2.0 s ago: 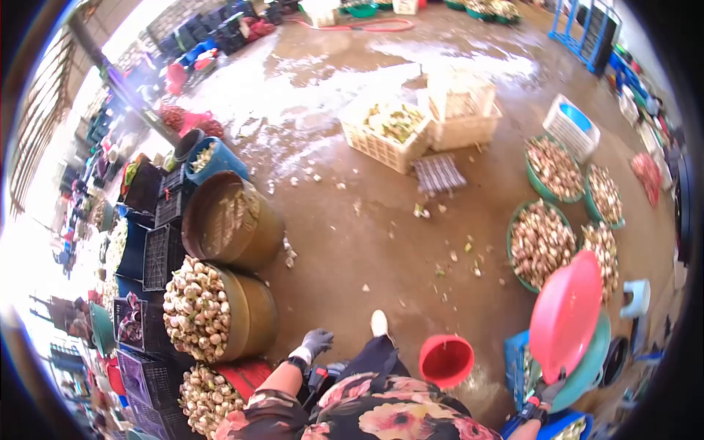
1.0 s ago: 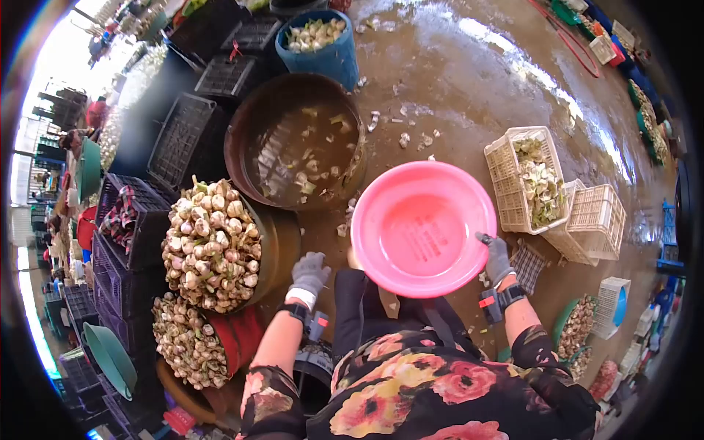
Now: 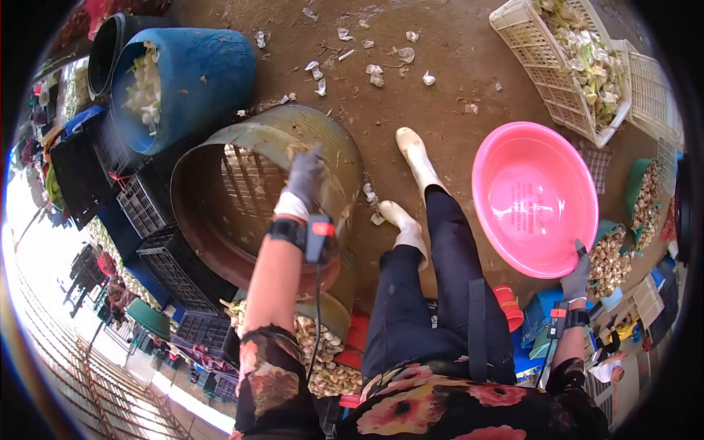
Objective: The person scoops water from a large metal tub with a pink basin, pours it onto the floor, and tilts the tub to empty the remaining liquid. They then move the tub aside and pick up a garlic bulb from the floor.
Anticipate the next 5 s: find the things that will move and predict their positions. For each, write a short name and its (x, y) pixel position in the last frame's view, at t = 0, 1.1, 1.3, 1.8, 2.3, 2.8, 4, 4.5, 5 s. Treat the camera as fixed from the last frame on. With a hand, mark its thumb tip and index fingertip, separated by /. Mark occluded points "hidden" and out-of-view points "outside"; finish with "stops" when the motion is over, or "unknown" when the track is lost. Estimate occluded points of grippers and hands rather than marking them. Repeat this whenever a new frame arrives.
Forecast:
pink plastic basin: (535, 199) (531, 192) (554, 222) (304, 242) (304, 251) (309, 242) (161, 228) (281, 269) (305, 232)
left hand: (316, 147)/(323, 155) (446, 110)/(443, 107) (658, 90)/(631, 39) (231, 251)/(211, 237) (287, 275)/(288, 276) (286, 252)/(281, 245) (89, 229)/(89, 219) (250, 294)/(249, 288) (275, 244)/(275, 238)
right hand: (566, 268)/(577, 242) (558, 258)/(567, 244) (567, 259)/(573, 248) (433, 237)/(438, 205) (303, 206)/(304, 199) (301, 185)/(302, 172) (241, 175)/(245, 183) (300, 232)/(308, 228) (317, 170)/(322, 165)

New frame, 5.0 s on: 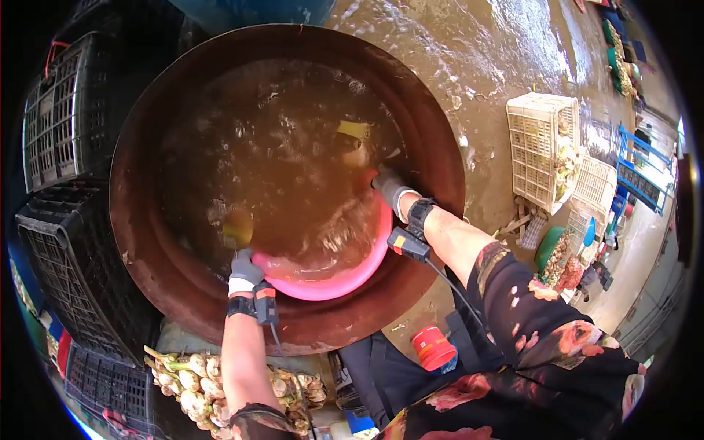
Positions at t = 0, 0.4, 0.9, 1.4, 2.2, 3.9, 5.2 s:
pink plastic basin: (328, 253) (297, 212) (439, 235) (577, 161) (324, 268) (550, 136) (305, 238)
left hand: (259, 264)/(256, 255) (215, 260)/(216, 254) (76, 307)/(96, 234) unknown
right hand: (375, 175)/(375, 172) (385, 202)/(390, 189) (503, 194)/(493, 183) (539, 174)/(528, 176) (377, 207)/(377, 208) (524, 168)/(516, 171) (373, 206)/(375, 198)

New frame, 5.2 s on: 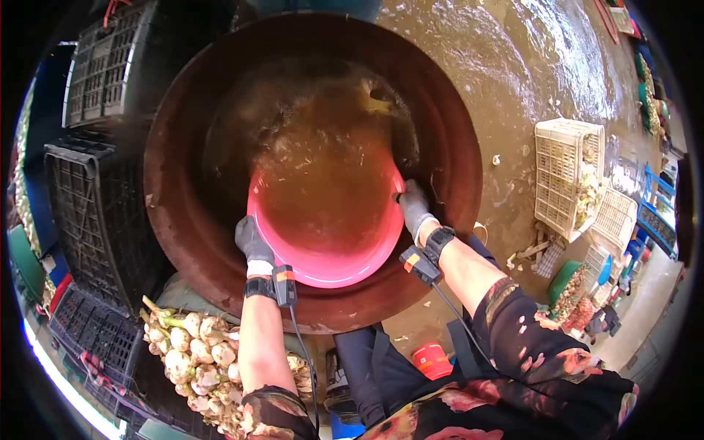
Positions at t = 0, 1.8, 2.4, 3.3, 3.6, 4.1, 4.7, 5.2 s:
pink plastic basin: (326, 218) (339, 258) (332, 217) (560, 169) (572, 121) (333, 261) (328, 231) (305, 181)
left hand: (253, 217)/(255, 214) (267, 262)/(270, 262) (264, 217)/(273, 222) unknown
right hand: (395, 197)/(398, 190) (396, 215)/(397, 216) (394, 185)/(399, 180) (548, 190)/(537, 185) (540, 173)/(528, 172) (407, 224)/(404, 220) (377, 173)/(380, 169) (384, 166)/(387, 160)

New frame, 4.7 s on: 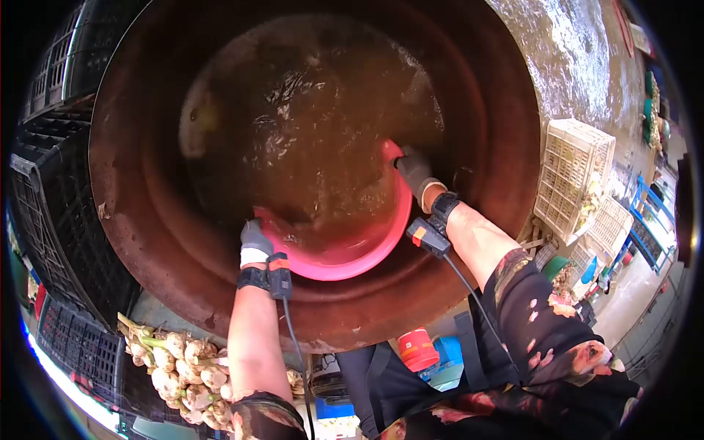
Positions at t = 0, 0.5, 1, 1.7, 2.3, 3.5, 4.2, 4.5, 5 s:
pink plastic basin: (333, 225) (313, 165) (377, 164) (349, 197) (344, 238) (364, 177) (434, 132) (333, 235) (352, 237)
left hand: (270, 230)/(266, 220) (212, 226)/(214, 220) unknown
right hand: (396, 160)/(398, 156) (426, 163)/(431, 155) (576, 218)/(572, 207) (546, 209)/(540, 205) (403, 181)/(403, 180) (576, 202)/(573, 191) (610, 206)/(604, 199) (461, 208)/(458, 203) (406, 176)/(406, 178)

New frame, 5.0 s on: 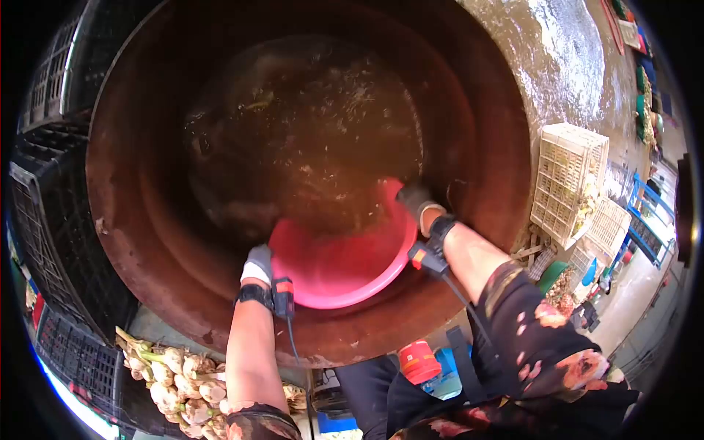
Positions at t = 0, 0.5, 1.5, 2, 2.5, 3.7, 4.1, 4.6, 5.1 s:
pink plastic basin: (343, 253) (302, 144) (562, 158) (640, 60) hidden hidden hidden hidden hidden
large metal tub: (308, 170) (308, 170) (308, 170) (308, 170) (308, 170) hidden (341, 185) (414, 225) (549, 234)
left hand: (268, 256)/(268, 252) (216, 186)/(226, 180) unknown
right hand: (394, 191)/(395, 193) (387, 123)/(390, 115) (605, 250)/(606, 233) (639, 193)/(640, 170) unknown

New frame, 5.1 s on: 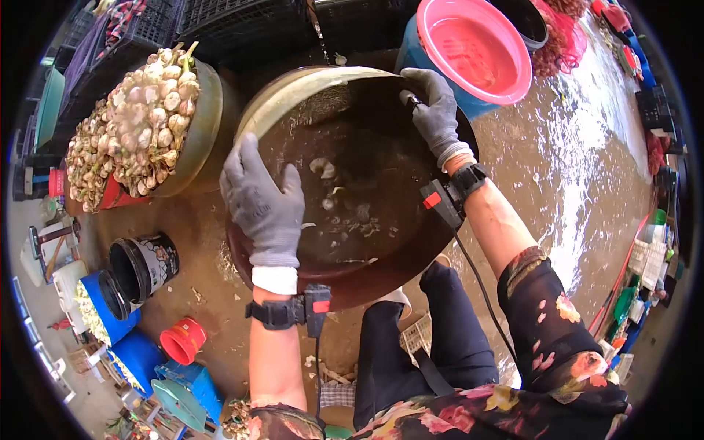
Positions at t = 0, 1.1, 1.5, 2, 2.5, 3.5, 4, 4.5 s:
large metal tub: (350, 189) (448, 211) (430, 223) (456, 225) (485, 233) (514, 239) (478, 232) (462, 218)
left hand: (288, 168)/(250, 135) (424, 246)/(409, 230) (294, 215)/(284, 214) (325, 233)/(316, 227) (388, 249)/(374, 245) (458, 275)/(443, 274) (375, 238)/(363, 240) (395, 257)/(372, 254)
right hand: (406, 93)/(409, 75) (495, 197)/(484, 192) (526, 211)/(514, 213) (545, 212)/(539, 211) (546, 228)/(542, 226) (561, 233)/(556, 235) (550, 218)/(546, 219) (532, 125)/(529, 125)

